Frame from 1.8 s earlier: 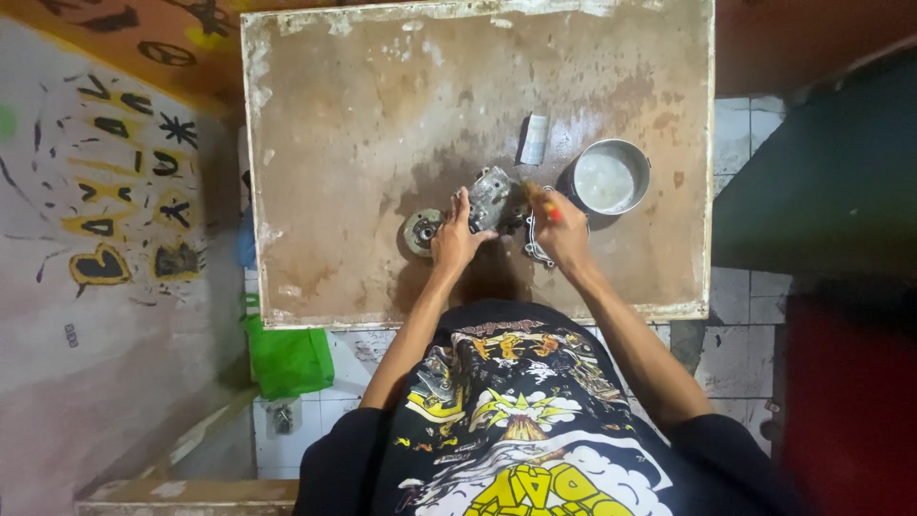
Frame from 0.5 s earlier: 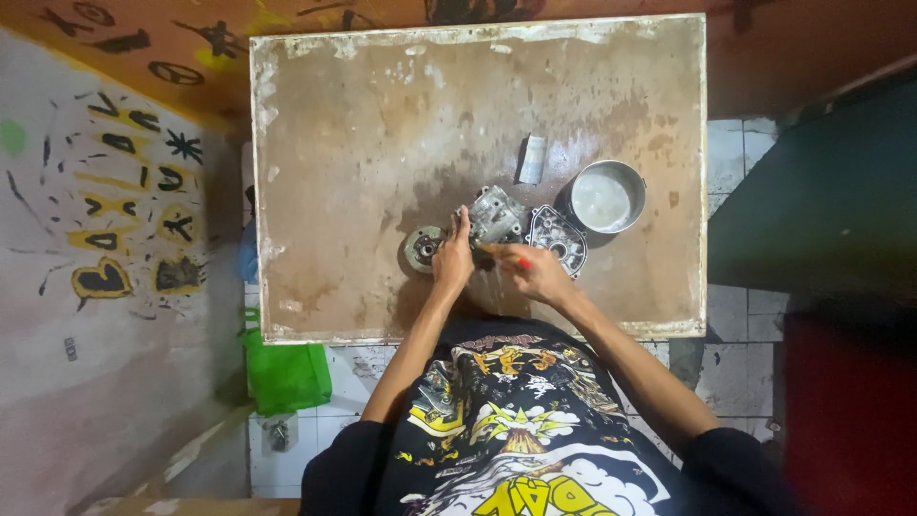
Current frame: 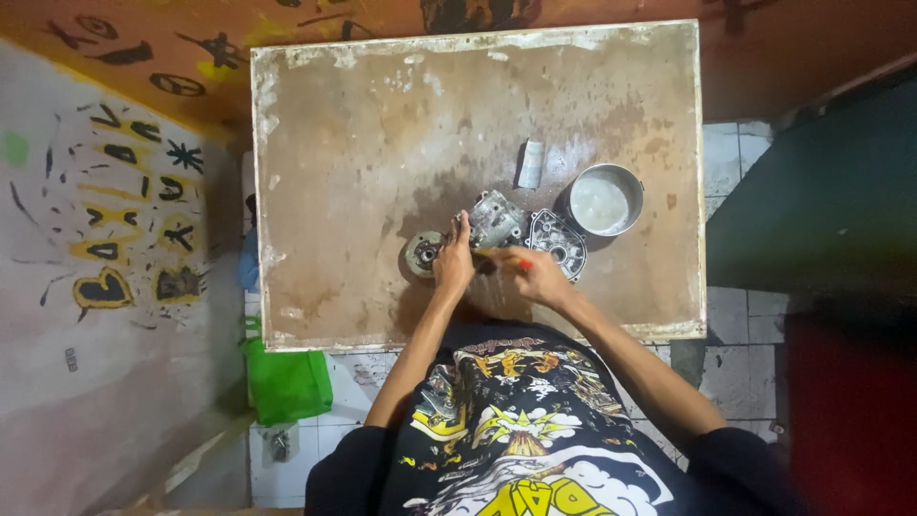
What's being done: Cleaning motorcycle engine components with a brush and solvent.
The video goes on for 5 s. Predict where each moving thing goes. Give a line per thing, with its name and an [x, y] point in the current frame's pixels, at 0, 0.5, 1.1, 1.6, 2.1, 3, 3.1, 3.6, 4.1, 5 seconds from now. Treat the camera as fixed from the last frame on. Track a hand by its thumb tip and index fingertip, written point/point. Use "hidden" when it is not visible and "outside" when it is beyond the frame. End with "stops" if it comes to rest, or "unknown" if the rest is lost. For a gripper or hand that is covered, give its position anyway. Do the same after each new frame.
yellow paintbrush with red tip: [502, 258] [500, 261] [520, 249] [518, 241] [508, 250] [506, 260] [513, 250] [524, 240] [512, 247] [491, 255]
right hand: [522, 270]/[497, 250] [515, 272]/[496, 255] [520, 270]/[503, 248] [517, 265]/[504, 244] [518, 264]/[493, 244] [513, 267]/[500, 247] [518, 263]/[501, 243] [526, 252]/[513, 243] [517, 262]/[500, 247] [506, 260]/[490, 239]

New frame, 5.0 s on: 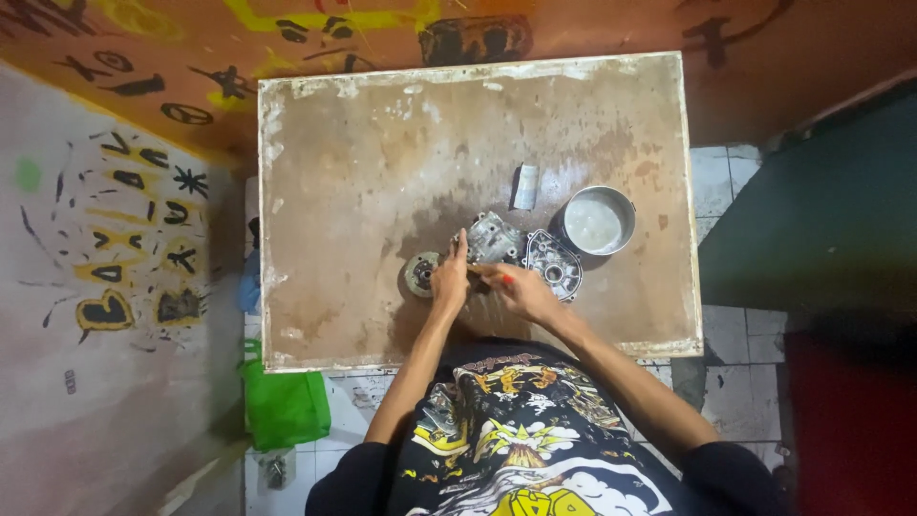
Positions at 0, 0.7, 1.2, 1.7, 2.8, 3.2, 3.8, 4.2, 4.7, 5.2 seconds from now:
yellow paintbrush with red tip: [487, 274] [530, 248] [518, 251] [492, 262] [505, 249] [536, 199] [531, 205] [512, 229] [513, 234] [526, 223]
grey metal engine cylinder head: [494, 244] [492, 245] [480, 232] stops
left hand: [470, 274]/[459, 230] [484, 259]/[460, 229] [492, 245]/[452, 229] [471, 238]/[464, 238] [469, 237]/[465, 239] stops
right hand: [502, 279]/[486, 258] [521, 257]/[514, 249] [515, 258]/[514, 246] [504, 263]/[499, 246] [522, 257]/[508, 233] [530, 219]/[525, 205] [529, 222]/[516, 199] [520, 245]/[506, 240] [517, 254]/[500, 245] [520, 242]/[509, 227]

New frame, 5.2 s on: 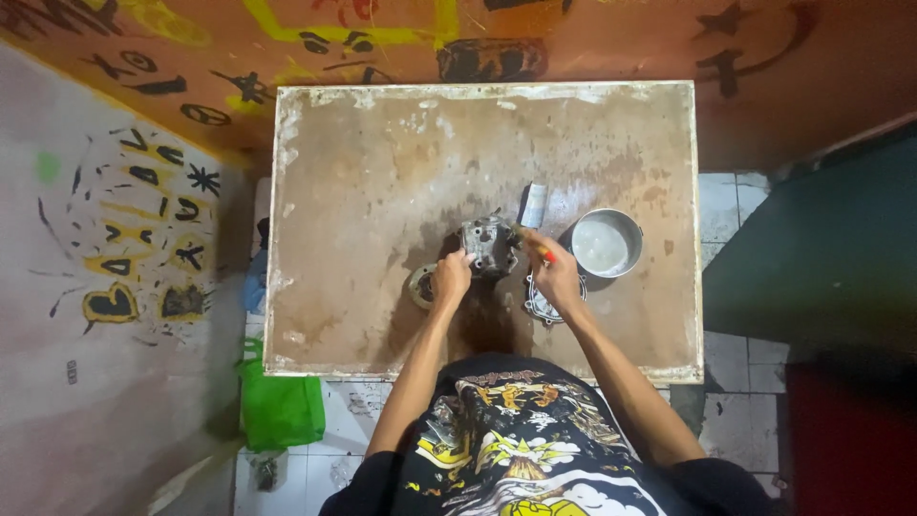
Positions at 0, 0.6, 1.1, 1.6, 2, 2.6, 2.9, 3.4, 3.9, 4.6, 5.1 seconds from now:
yellow paintbrush with red tip: [532, 242] [531, 243] [539, 231] [535, 226] [532, 236] [529, 233] [545, 215] [529, 212] [530, 211] [491, 234] [490, 231]
left hand: [469, 255]/[466, 255] [472, 252]/[468, 252] [472, 253]/[468, 257] [473, 256]/[469, 260] [489, 256]/[459, 242] [496, 261]/[456, 232] [493, 264]/[459, 228] [494, 262]/[461, 227] [491, 265]/[463, 225] [489, 261]/[465, 232] [486, 252]/[467, 233]
right hand: [525, 260]/[515, 245] [531, 242]/[527, 230] [534, 231]/[533, 229] [522, 233]/[518, 228] [528, 242]/[525, 238] [533, 227]/[531, 223] [542, 221]/[538, 214] [536, 222]/[526, 214] [526, 225]/[518, 220] [497, 224]/[485, 213] [505, 224]/[493, 215]

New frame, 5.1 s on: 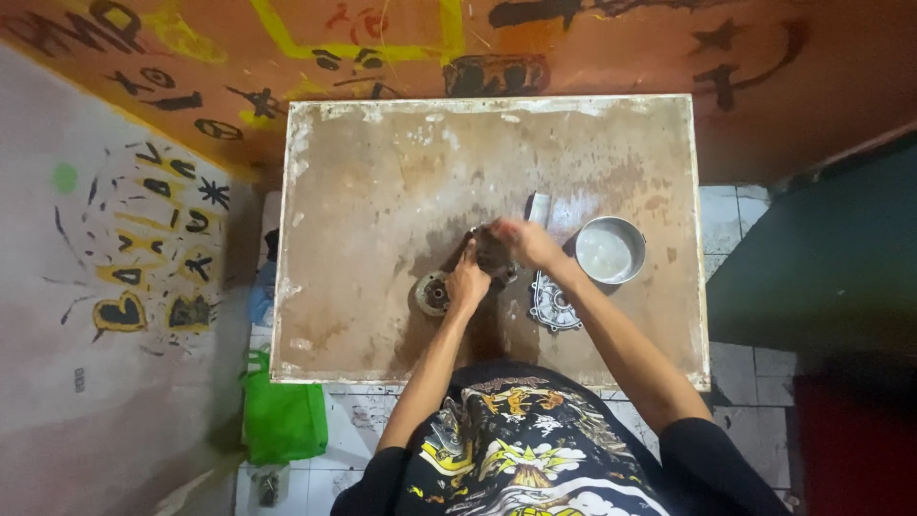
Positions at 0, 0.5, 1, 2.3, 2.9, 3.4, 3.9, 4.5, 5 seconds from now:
yellow paintbrush with red tip: [496, 235] [509, 223] [508, 247] [548, 263] [530, 258] [535, 252] [528, 238] [527, 233] [526, 248]
left hand: [491, 257]/[472, 239] [490, 267]/[471, 236] [493, 268]/[470, 230] [494, 269]/[473, 239] [479, 261]/[473, 255] [484, 261]/[477, 260] [475, 244]/[475, 246] [478, 241]/[465, 241] [483, 235]/[470, 235]
right hand: [511, 228]/[499, 219] [514, 226]/[507, 215] [518, 253]/[503, 234] [539, 267]/[534, 265] [522, 258]/[531, 258] [526, 254]/[533, 249] [520, 242]/[523, 260] [515, 233]/[515, 239] [507, 248]/[516, 246]

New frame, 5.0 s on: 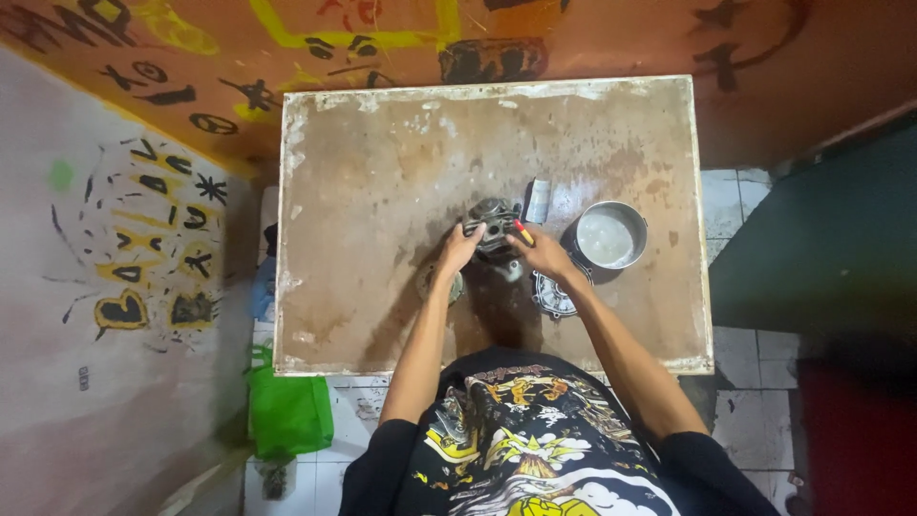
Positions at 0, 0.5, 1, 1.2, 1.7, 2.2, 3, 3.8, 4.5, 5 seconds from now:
yellow paintbrush with red tip: [526, 236] [521, 260] [558, 237] [616, 234] [635, 242] [629, 248] [631, 246] [547, 237] [542, 247] [530, 241]
left hand: [482, 225]/[470, 225] [497, 239]/[485, 225] [500, 241]/[463, 223] [501, 243]/[458, 226] [499, 241]/[464, 223] [500, 244]/[463, 224] [499, 245]/[463, 225] [498, 246]/[469, 225] stops
right hand: [507, 237]/[516, 235] [509, 266]/[511, 247] [544, 247]/[548, 234] [625, 216]/[620, 223] [635, 235]/[639, 234] [628, 240]/[636, 247] [630, 241]/[635, 245] [564, 233]/[557, 231] [543, 245]/[541, 238] [530, 245]/[525, 236]

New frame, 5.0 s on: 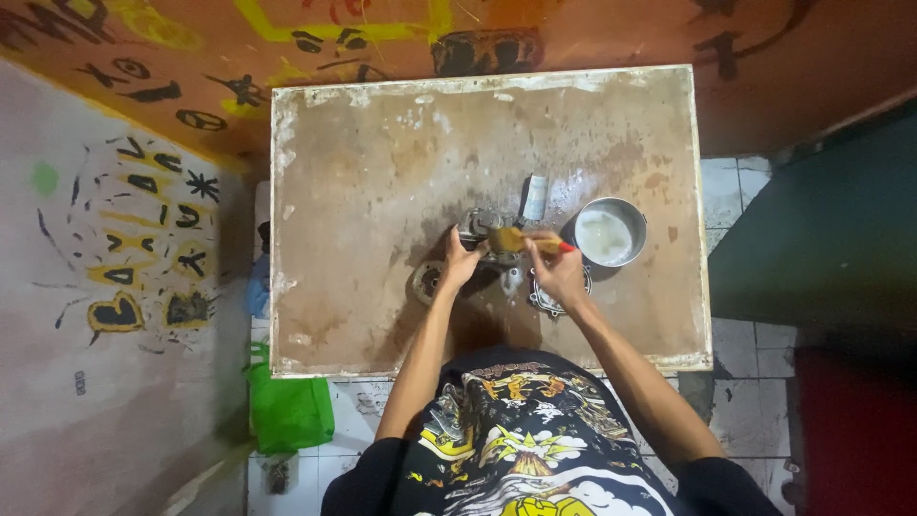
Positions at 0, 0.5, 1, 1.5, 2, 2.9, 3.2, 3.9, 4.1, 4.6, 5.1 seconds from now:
yellow paintbrush with red tip: [529, 242] [532, 236] [532, 252] [529, 251] [534, 238] [554, 235] [527, 257] [553, 246] [545, 247] [545, 252] [534, 244]
right hand: [529, 246]/[524, 237] [527, 241]/[525, 234] [533, 251]/[530, 246] [532, 246]/[533, 244] [538, 237]/[536, 237] [549, 237]/[549, 234] [527, 255]/[526, 251] [545, 247]/[545, 243] [543, 246]/[545, 245] [543, 250]/[543, 248] [536, 241]/[538, 239]

